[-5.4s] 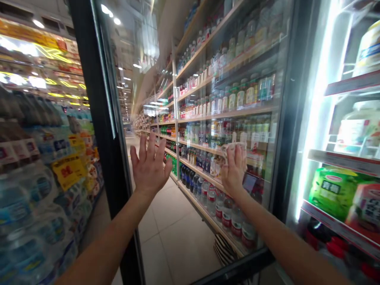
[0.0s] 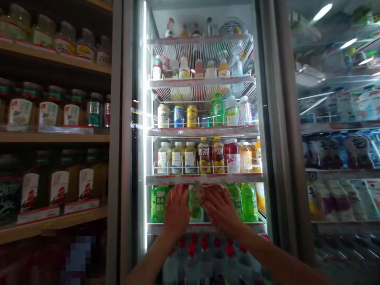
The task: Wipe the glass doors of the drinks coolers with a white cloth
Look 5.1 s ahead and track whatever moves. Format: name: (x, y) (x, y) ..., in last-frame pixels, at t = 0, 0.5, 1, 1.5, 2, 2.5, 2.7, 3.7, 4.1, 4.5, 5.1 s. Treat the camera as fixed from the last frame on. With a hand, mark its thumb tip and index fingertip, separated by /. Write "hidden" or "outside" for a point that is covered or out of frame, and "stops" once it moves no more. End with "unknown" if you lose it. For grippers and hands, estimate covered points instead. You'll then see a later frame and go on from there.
white cloth: (209, 192) (220, 193) (157, 176) (195, 197) (197, 199) (181, 200) (138, 204) (172, 200) (174, 193) (173, 188) (217, 181)
left hand: (184, 206)/(189, 190) (217, 203)/(216, 192) (161, 180)/(159, 173) (197, 206)/(198, 193) (210, 212)/(209, 195) (196, 218)/(192, 202) (164, 208)/(155, 196) (187, 211)/(187, 198) (192, 206)/(192, 192) (195, 198)/(196, 185) (229, 195)/(236, 184)
right hand: (212, 205)/(207, 196) (226, 207)/(219, 203) (240, 181)/(237, 173) (238, 191)/(234, 180) (238, 193)/(235, 181) (238, 193)/(235, 182) (238, 193)/(235, 182) (239, 193)/(235, 181) (239, 193)/(235, 182) (241, 193)/(235, 182) (286, 191)/(286, 177)

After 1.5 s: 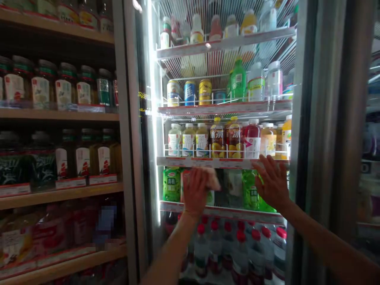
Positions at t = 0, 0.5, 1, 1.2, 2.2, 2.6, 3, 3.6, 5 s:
white cloth: (205, 179) (208, 181) (190, 182) (148, 182) (181, 181) (183, 174) (181, 168) (231, 165) (265, 158)
left hand: (206, 189)/(208, 175) (221, 196)/(220, 178) (205, 200)/(202, 184) (173, 187)/(164, 175) (197, 192)/(197, 179) (201, 188)/(202, 174) (205, 180)/(207, 167) (245, 180)/(254, 168) (268, 176)/(284, 165)
right hand: (256, 177)/(251, 164) (255, 179)/(252, 166) (255, 179)/(252, 166) (255, 179)/(252, 167) (256, 179)/(252, 166) (257, 180)/(252, 166) (259, 179)/(252, 166) (322, 181)/(326, 164) (302, 174)/(305, 154)

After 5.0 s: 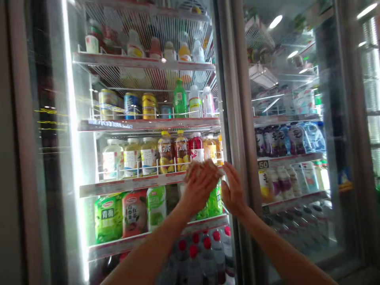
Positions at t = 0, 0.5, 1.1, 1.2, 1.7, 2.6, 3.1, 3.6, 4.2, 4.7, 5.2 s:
white cloth: (203, 171) (178, 185) (215, 205) (214, 202) (223, 187) (169, 199) (112, 278) (87, 234) (76, 255) (137, 269) (159, 273)
left hand: (206, 188)/(216, 176) (184, 202)/(184, 185) (149, 212)/(141, 196) (149, 214)/(142, 197) (147, 219)/(142, 202) (123, 261)/(123, 238) outside/(123, 251) (85, 248)/(95, 237) outside/(35, 277) outside/(84, 260) outside/(106, 260)
right hand: (226, 183)/(224, 166) (185, 209)/(177, 193) (211, 212)/(205, 200) (211, 210)/(204, 199) (218, 205)/(215, 191) (165, 234)/(156, 219) (123, 276)/(100, 273) (76, 250)/(61, 247) (65, 284)/(41, 276) outside outside

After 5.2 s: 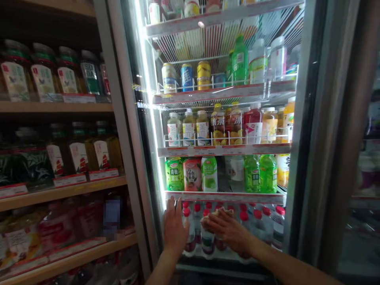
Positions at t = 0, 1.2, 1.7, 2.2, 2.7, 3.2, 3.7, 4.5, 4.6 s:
white cloth: (218, 217) (262, 208) (285, 188) (298, 172) (263, 170) (244, 182) (233, 193) (224, 190) (221, 187)
left hand: (182, 215)/(181, 197) (204, 208)/(207, 191) (207, 208)/(208, 192) unknown
right hand: (218, 226)/(202, 220) (253, 213)/(243, 201) (281, 196)/(280, 182) (292, 188)/(300, 174) (257, 189)/(255, 174) (249, 195)/(238, 181) (231, 195)/(217, 188) (220, 195)/(208, 185) (218, 195)/(206, 186)

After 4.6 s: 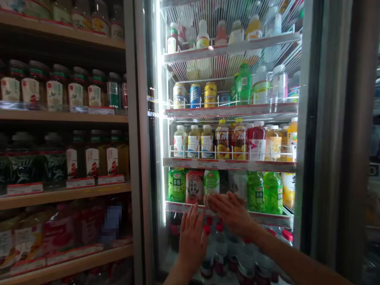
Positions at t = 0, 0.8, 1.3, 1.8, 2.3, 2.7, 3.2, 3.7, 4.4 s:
white cloth: (222, 202) (206, 178) (167, 181) (188, 183) (169, 174) (193, 176) (203, 176) (213, 180) (183, 188)
left hand: (199, 229)/(204, 210) (220, 190)/(215, 175) (182, 185)/(176, 173) (187, 187)/(187, 171) (178, 173)/(166, 162) (198, 178)/(192, 163) (210, 184)/(211, 167) (216, 185)/(216, 168) (192, 191)/(188, 176)
right hand: (219, 210)/(208, 199) (221, 187)/(218, 167) (256, 182)/(256, 166) stops

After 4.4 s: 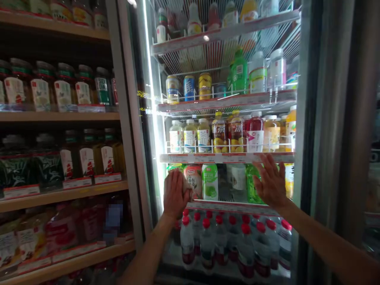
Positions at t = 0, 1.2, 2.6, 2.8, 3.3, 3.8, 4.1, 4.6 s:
white cloth: (180, 184) (200, 146) (180, 130) (224, 137) (220, 184) (198, 202) (161, 198) (175, 200)
left hand: (190, 188)/(185, 172) (207, 153)/(198, 136) (189, 131)/(178, 116) (229, 148)/(231, 129) (225, 193)/(231, 177) (205, 212)/(209, 199) (169, 199)/(164, 186) (184, 204)/(184, 189)
right hand: (254, 176)/(252, 161) (253, 175)/(252, 160) (250, 169)/(250, 153) stops

